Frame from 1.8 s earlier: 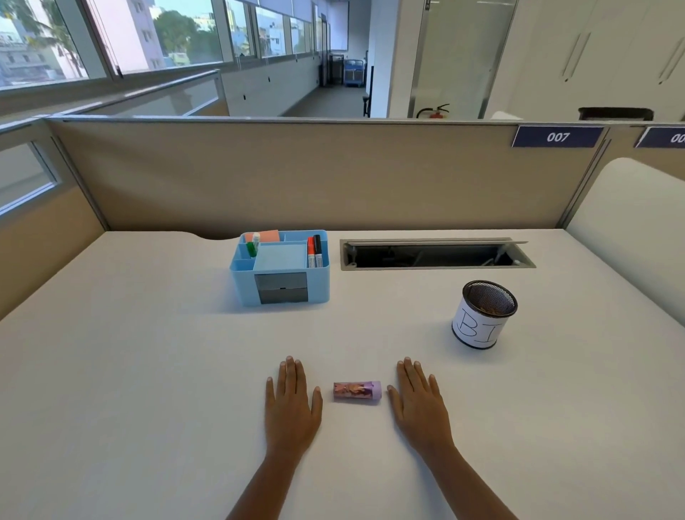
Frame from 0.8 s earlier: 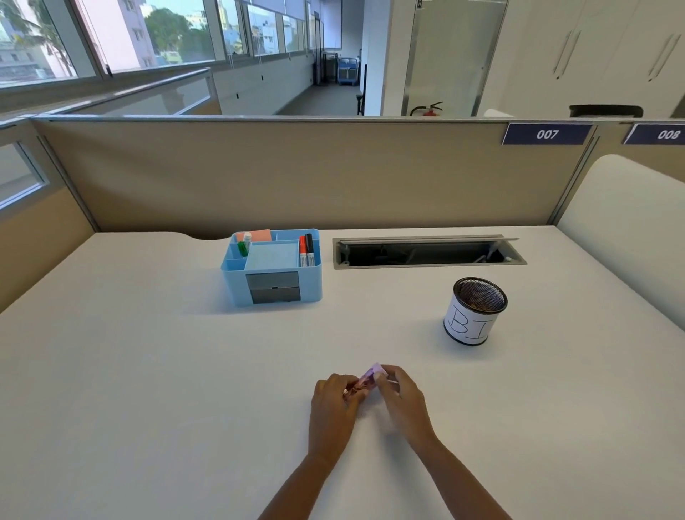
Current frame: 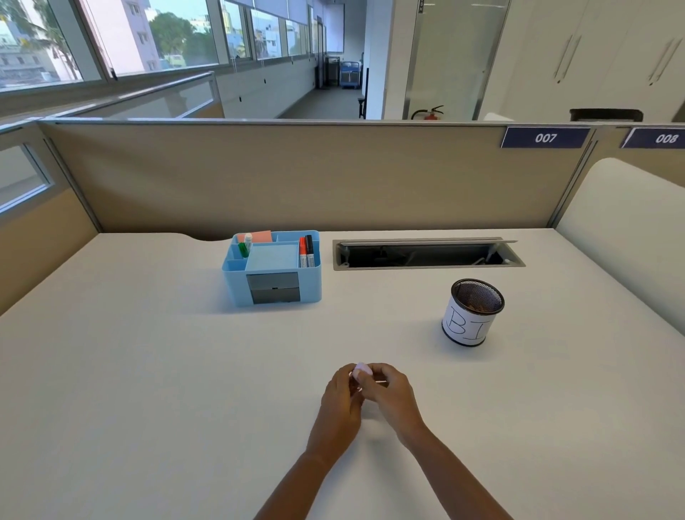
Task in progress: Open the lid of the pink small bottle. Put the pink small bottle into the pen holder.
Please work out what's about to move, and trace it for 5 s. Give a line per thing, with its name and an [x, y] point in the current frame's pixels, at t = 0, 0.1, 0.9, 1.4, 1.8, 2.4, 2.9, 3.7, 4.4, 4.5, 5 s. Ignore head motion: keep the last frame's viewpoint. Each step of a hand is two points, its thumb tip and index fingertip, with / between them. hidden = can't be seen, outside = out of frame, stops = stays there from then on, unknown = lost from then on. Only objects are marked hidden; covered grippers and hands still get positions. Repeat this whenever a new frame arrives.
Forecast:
small translucent pink bottle: [359, 384] [363, 389] [375, 390] [383, 391] [397, 378] [472, 319] [502, 291] [491, 293] [496, 295] [495, 296] [499, 292]
small lilac bottle lid: [362, 371] [364, 366] [356, 359] [350, 355] [348, 379] [334, 365] stops
left hand: [362, 385]/[370, 371] [372, 393]/[373, 365] [375, 361]/[378, 384] [355, 348]/[352, 350] [353, 382]/[345, 375] [400, 343]/[378, 319] [467, 316]/[433, 285] [493, 316]/[458, 282] stops
right hand: [355, 371]/[354, 372] [358, 366]/[355, 365] [368, 378]/[367, 381] [370, 392]/[377, 375] [392, 389]/[387, 367] [461, 322]/[467, 310] [499, 299]/[498, 281] [494, 300]/[492, 283] [492, 298]/[493, 283] [493, 297]/[493, 285] [501, 292]/[498, 281]

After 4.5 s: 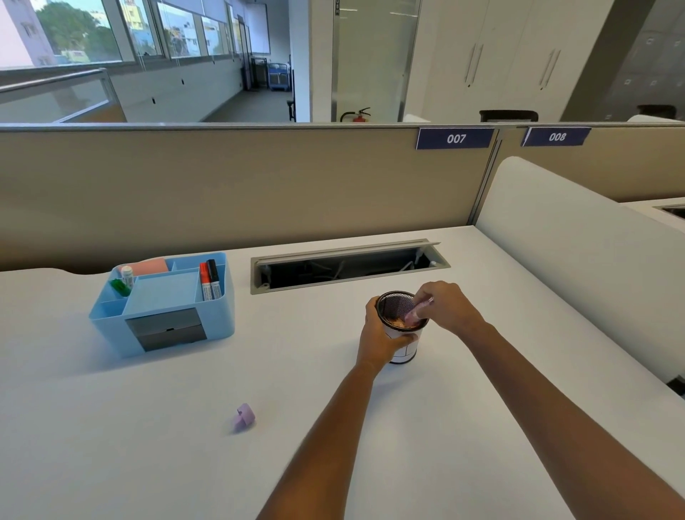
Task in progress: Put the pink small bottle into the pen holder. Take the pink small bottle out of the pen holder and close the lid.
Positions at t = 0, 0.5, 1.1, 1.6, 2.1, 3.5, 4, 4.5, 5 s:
small translucent pink bottle: [417, 311] [421, 306] [402, 303] [335, 344] [233, 365] [244, 401] [249, 402] [250, 402] [263, 406]
small lilac bottle lid: [244, 417] [244, 417] [244, 417] [244, 417] [244, 417] [258, 388] [263, 394] [267, 390] [277, 394]
left hand: [416, 335]/[385, 298] [416, 337]/[384, 299] [416, 331]/[364, 295] [338, 346]/[336, 331] [234, 377]/[225, 366] [246, 395]/[242, 379] [254, 403]/[252, 383] [250, 398]/[251, 383] [257, 408]/[254, 386]
right hand: [416, 312]/[415, 298] [423, 306]/[419, 293] [411, 300]/[401, 300] [345, 341]/[336, 349] [255, 413]/[249, 390] [258, 388]/[258, 366] [260, 382]/[276, 400] [267, 385]/[265, 375] [277, 382]/[275, 381]

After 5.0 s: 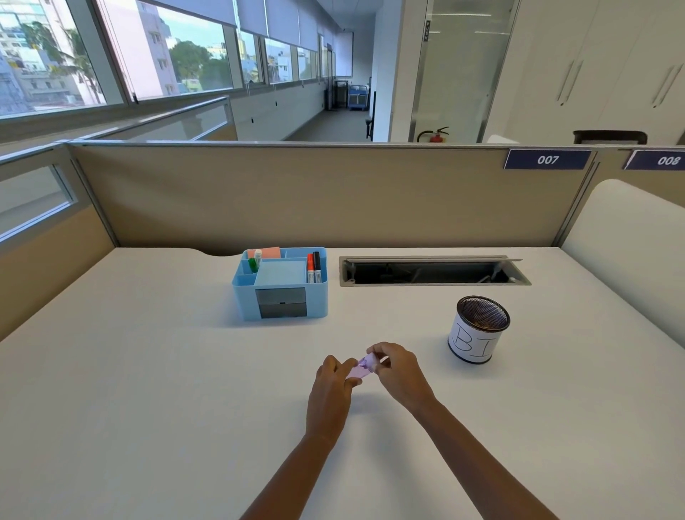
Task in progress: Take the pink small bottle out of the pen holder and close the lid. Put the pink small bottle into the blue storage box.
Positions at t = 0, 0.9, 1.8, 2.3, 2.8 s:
small translucent pink bottle: [359, 370] [356, 359] [296, 277] [283, 277] [279, 279]
small lilac bottle lid: [371, 362] [356, 340] [285, 276] [273, 277] [269, 278]
left hand: [355, 369]/[352, 354] [349, 364]/[349, 349] [293, 345]/[287, 365] [293, 354]/[289, 369] [294, 355]/[292, 366]
right hand: [372, 352]/[369, 352] [354, 357]/[356, 351] [292, 282]/[294, 268] [284, 283]/[282, 267] [284, 286]/[279, 268]

